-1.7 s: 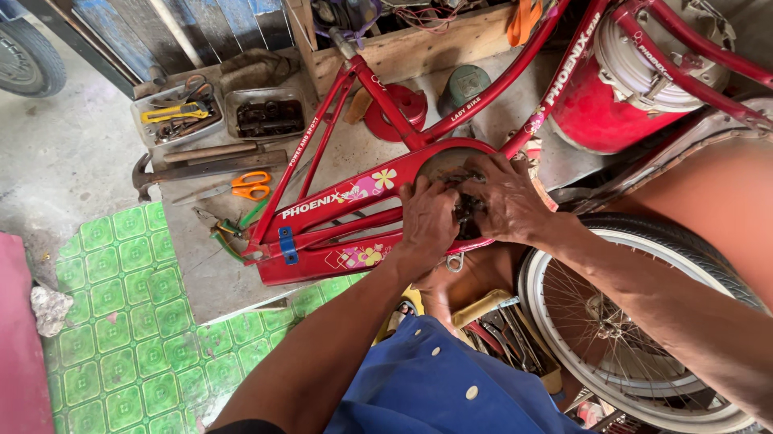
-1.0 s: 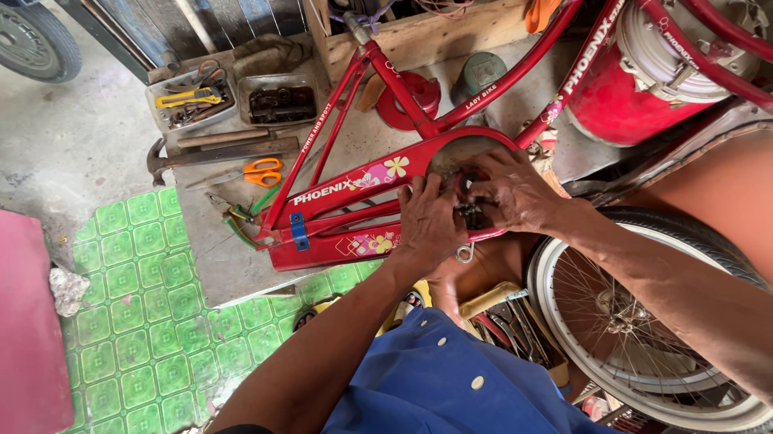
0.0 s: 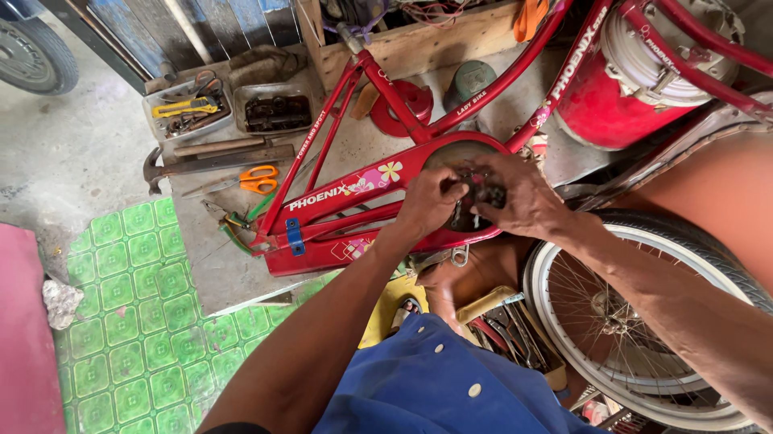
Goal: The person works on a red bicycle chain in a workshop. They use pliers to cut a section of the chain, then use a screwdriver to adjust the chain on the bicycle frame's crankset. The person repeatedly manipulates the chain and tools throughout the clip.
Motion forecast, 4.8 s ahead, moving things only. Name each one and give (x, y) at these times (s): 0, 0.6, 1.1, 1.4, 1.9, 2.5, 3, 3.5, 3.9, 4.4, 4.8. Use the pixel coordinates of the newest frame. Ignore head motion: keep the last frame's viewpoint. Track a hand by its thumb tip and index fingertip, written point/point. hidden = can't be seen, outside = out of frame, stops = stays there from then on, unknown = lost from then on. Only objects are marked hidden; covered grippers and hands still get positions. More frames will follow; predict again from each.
dark metal bicycle chain: (481, 193) (450, 207) (499, 186) (493, 205) (484, 206) (488, 204) (490, 200) (492, 192) (278, 225) (463, 194) (497, 188)
long thin wire: hidden hidden hidden hidden (228, 208) (234, 208) (257, 210) (259, 208) (286, 185) (312, 163) (268, 198)
left hand: (466, 186)/(457, 181) (429, 225)/(436, 209) (305, 213)/(305, 198) (270, 224)/(267, 215) (262, 226)/(264, 222) (265, 223)/(265, 217) (265, 217)/(265, 216) (263, 215)/(265, 212) (261, 215)/(260, 212) (264, 217)/(267, 216) (268, 207)/(269, 204)
right hand: (477, 207)/(472, 177) (465, 217)/(457, 202) (438, 200)/(429, 196) (374, 204)/(370, 199) (292, 217)/(286, 209) (256, 215)/(262, 219) (257, 205)/(266, 207) (266, 203)/(259, 197) (306, 157)/(314, 157) (366, 111)/(363, 115) (268, 201)/(268, 197)

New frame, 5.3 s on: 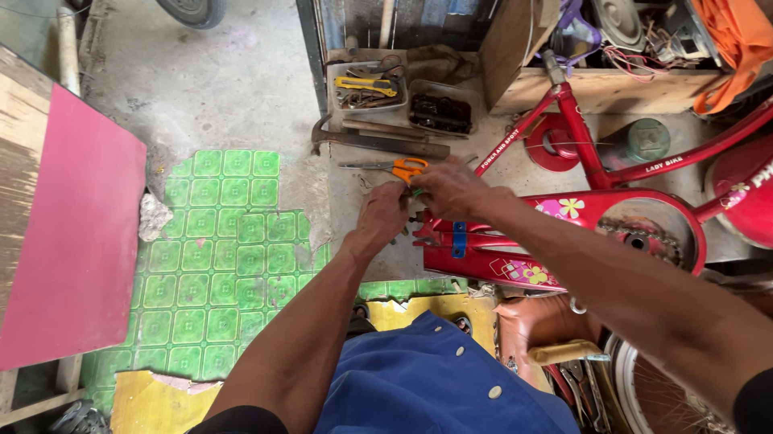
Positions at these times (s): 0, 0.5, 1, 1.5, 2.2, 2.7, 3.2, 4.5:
dark metal bicycle chain: (658, 244) (651, 237) (647, 227) (646, 229) (637, 222) (614, 264) stops
long thin wire: (411, 188) (418, 190) (426, 188) (430, 185) (441, 181) (509, 189) (590, 219) (595, 234)
left hand: (409, 196)/(408, 194) (405, 201)/(406, 200) (403, 201)/(405, 199) (404, 204)/(404, 201) (402, 203)/(401, 200) (486, 193)/(483, 188) (561, 240)/(560, 232) (565, 249)/(570, 238)
right hand: (419, 198)/(416, 193) (427, 190)/(422, 189) (442, 182)/(437, 180) (453, 176)/(448, 177) (478, 172)/(471, 174) (543, 180)/(532, 180) (621, 212)/(606, 196) (636, 229)/(621, 228)

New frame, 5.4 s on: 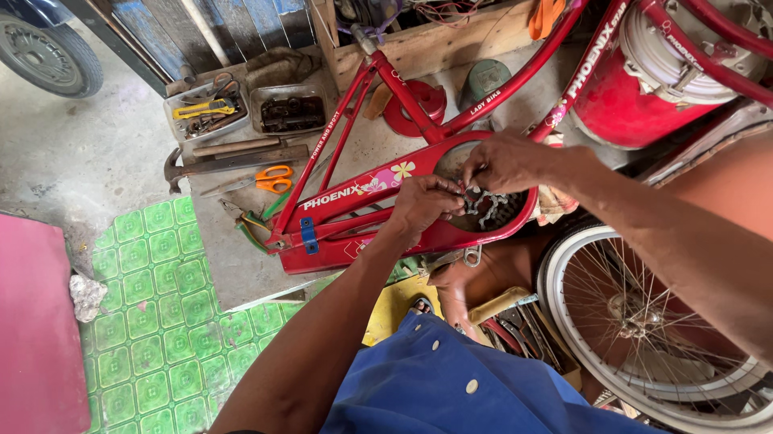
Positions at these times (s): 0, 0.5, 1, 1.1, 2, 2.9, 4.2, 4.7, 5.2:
dark metal bicycle chain: (489, 207) (482, 204) (469, 208) (471, 207) (496, 212) (492, 211) (483, 209) (482, 210) (469, 204)
long thin wire: (475, 176) (545, 105) (545, 96) (548, 95) (547, 74) (543, 91) (535, 78) (523, 64) (431, 214)
left hand: (459, 201)/(458, 192) (460, 202)/(459, 187) (452, 214)/(451, 208) (454, 213)/(452, 205) (453, 218)/(450, 206) (455, 214)/(452, 204) (460, 219)/(455, 205) (432, 208)/(431, 205) (376, 238)/(372, 230)
right hand: (484, 178)/(469, 188) (473, 200)/(469, 189) (466, 217)/(464, 202) (465, 217)/(464, 203) (516, 165)/(506, 175) (504, 178)/(499, 185) (488, 191)/(492, 196) (492, 193)/(491, 193) (477, 210)/(471, 199)

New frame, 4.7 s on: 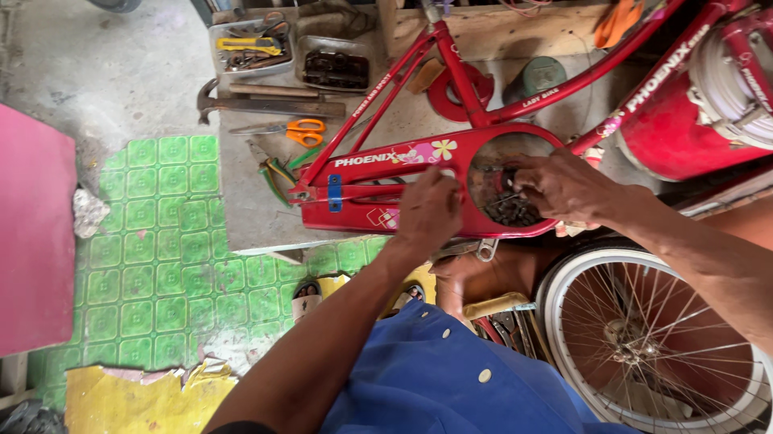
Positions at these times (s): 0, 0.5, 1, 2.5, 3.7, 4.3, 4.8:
dark metal bicycle chain: (507, 207) (495, 199) (524, 173) (542, 203) stops
long thin wire: (588, 66) (456, 201) (411, 205) (285, 225) (304, 219) (300, 228) (296, 226)
left hand: (458, 194)/(458, 192) (395, 213)/(393, 204) (324, 217)/(319, 202) (252, 226)/(260, 224) (293, 231)/(298, 228) (268, 229)/(274, 231) (271, 233)/(275, 229)
right hand: (521, 193)/(520, 192) (501, 207)/(497, 195) (492, 207)/(490, 202) (320, 231)/(323, 231) (313, 231)/(314, 231) (328, 233)/(328, 231) (317, 229)/(318, 228)

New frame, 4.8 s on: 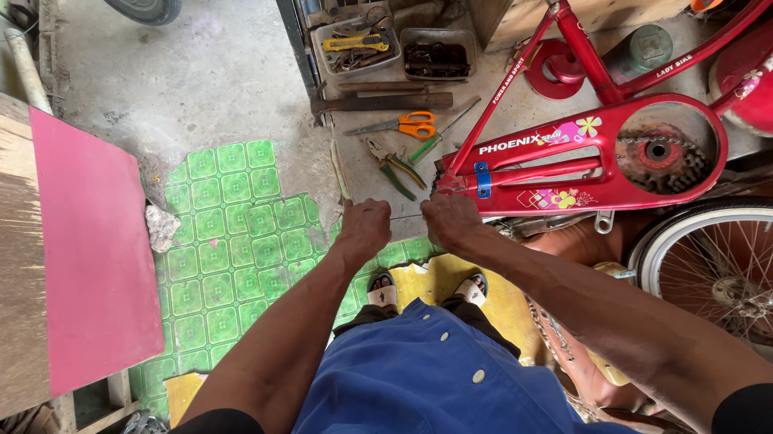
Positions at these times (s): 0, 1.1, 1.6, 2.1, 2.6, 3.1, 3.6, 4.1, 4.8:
long thin wire: (406, 217) (417, 206) (418, 210) (419, 212) (419, 214) (415, 211) (418, 206) (413, 203) (429, 197)
left hand: (381, 226)/(383, 222) (406, 215)/(406, 217) (396, 216)/(402, 215) (397, 218)/(403, 217) (402, 218)/(405, 218) (400, 212)/(401, 216) (408, 206)/(412, 208) (405, 208)/(409, 206) (420, 197)/(417, 194)
right hand: (429, 218)/(427, 217) (429, 215)/(428, 212) (431, 213)/(434, 211) (438, 212)/(437, 214) (437, 212)/(432, 211) (438, 220)/(439, 207) (431, 215)/(434, 214) (420, 208)/(422, 203) (440, 194)/(436, 194)

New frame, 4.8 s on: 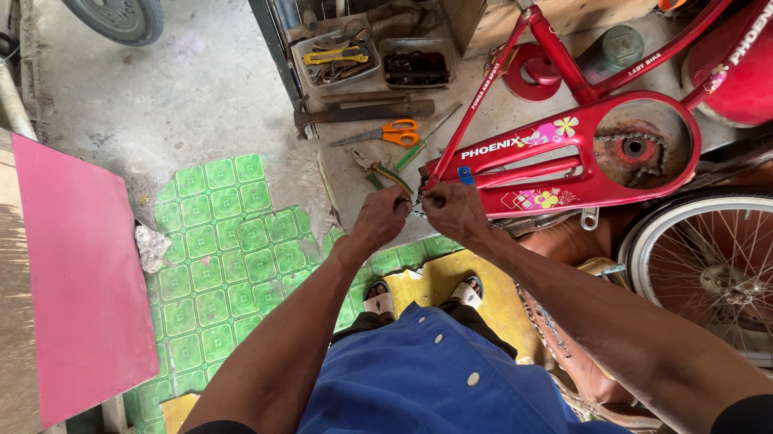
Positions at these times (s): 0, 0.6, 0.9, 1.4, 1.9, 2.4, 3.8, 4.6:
long thin wire: (417, 203) (459, 180) (468, 175) (437, 192) (423, 197) (456, 184) (556, 142) (469, 175)
right hand: (427, 200)/(424, 200) (510, 150)/(503, 148) (528, 146)/(525, 143) (461, 184)/(455, 172) (437, 206)/(433, 201) (498, 165)/(493, 164) (716, 68)/(706, 60) (517, 148)/(508, 131)

